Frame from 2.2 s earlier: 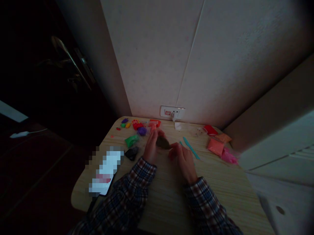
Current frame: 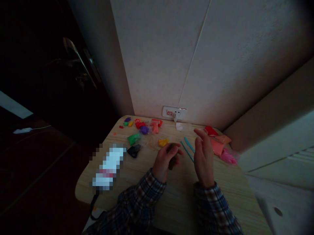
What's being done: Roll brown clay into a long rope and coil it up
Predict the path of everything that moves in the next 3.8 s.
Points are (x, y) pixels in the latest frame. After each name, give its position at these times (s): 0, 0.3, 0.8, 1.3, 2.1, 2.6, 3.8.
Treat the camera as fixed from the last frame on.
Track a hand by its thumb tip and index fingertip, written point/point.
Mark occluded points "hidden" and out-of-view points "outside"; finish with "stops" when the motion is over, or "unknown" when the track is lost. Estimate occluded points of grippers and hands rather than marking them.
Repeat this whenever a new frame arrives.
brown clay: (172, 158) (168, 147) (177, 148) (172, 152) (181, 156) (180, 151) (179, 155)
left hand: (179, 145)/(181, 146) (168, 137)/(174, 146) (166, 142)/(162, 134) (167, 148)/(165, 144) (184, 158)/(181, 157) (179, 155)/(176, 151) (175, 137)/(184, 134)
right hand: (198, 139)/(194, 130) (186, 142)/(178, 138) (175, 147)/(177, 140) (177, 149)/(175, 140) (191, 143)/(184, 139) (187, 148)/(183, 142) (191, 139)/(187, 126)

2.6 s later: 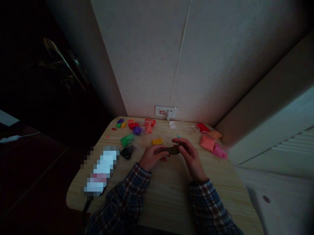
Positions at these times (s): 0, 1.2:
left hand: (171, 154)/(169, 151) (166, 137)/(174, 133)
right hand: (179, 147)/(175, 141) (180, 137)/(178, 125)

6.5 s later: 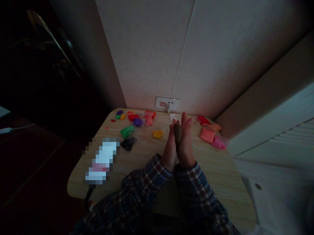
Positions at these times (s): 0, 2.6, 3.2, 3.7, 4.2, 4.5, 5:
brown clay: (178, 135) (195, 108) (198, 106) (151, 109) (170, 119) (191, 113) (178, 112)
left hand: (170, 127)/(184, 119) (196, 103)/(191, 92) (190, 95)/(191, 91) (141, 83)/(153, 76) (189, 96)/(193, 89) (202, 112)/(206, 105) (191, 108)/(190, 112)
right hand: (187, 125)/(180, 115) (212, 84)/(199, 73) (221, 88)/(203, 76) (162, 109)/(160, 85) (203, 84)/(196, 72) (210, 95)/(201, 88) (185, 99)/(176, 93)

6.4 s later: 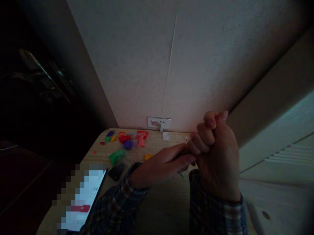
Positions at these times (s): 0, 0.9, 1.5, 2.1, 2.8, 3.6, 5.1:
brown clay: (193, 160) (183, 157) (140, 131) (130, 126) (142, 133) (191, 152) (175, 167)
left hand: (197, 157)/(194, 166) (187, 153)/(184, 161) (127, 112)/(142, 138) (138, 119)/(132, 129) (137, 115)/(149, 139) (195, 159)/(196, 168) (174, 161)/(174, 181)
right hand: (235, 106)/(212, 130) (225, 106)/(197, 131) (145, 164)/(143, 166) (147, 153)/(153, 156) (174, 139)/(160, 120) (221, 117)/(210, 123) (186, 109)/(199, 132)

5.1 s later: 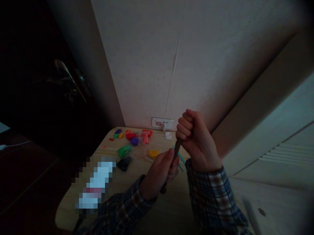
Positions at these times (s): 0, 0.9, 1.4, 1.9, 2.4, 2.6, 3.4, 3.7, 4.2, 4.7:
brown clay: (176, 149) (175, 155) (178, 155) (187, 151) (155, 170) (159, 169) (177, 161) (178, 162) (180, 165) (184, 169)
left hand: (175, 146)/(175, 164) (170, 167)/(170, 179) (179, 181)/(166, 190) (166, 177)/(164, 169) (156, 157)/(154, 153) (163, 158)/(164, 155) (181, 165)/(182, 170) (180, 166)/(181, 173) (184, 169)/(180, 177) (190, 193)/(186, 174)
right hand: (185, 106)/(195, 124) (186, 108)/(200, 125) (193, 104)/(206, 124) (222, 107)/(232, 128) (192, 154)/(187, 148) (184, 150)/(175, 147) (188, 133)/(188, 141) (192, 127)/(191, 138) (201, 124)/(186, 136) (199, 128)/(202, 142)

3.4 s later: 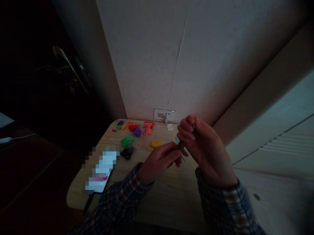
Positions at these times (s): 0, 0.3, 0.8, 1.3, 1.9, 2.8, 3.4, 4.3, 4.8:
brown clay: (181, 146) (182, 147) (184, 149) (188, 153) (189, 129) (181, 159) (182, 156) (179, 177) (180, 183)
left hand: (184, 150)/(185, 156) (183, 151)/(184, 158) (187, 154)/(183, 162) (192, 175)/(189, 160) (183, 163)/(182, 164) (181, 181)/(178, 170) (169, 177)/(169, 169) (173, 189)/(168, 161) (170, 200)/(167, 170)
right hand: (193, 118)/(193, 125) (198, 112)/(196, 123) (207, 107)/(192, 120) (205, 111)/(207, 126) (187, 133)/(183, 142) (196, 131)/(197, 152) (203, 145)/(190, 144) (198, 173)/(201, 155) (187, 198)/(188, 175)

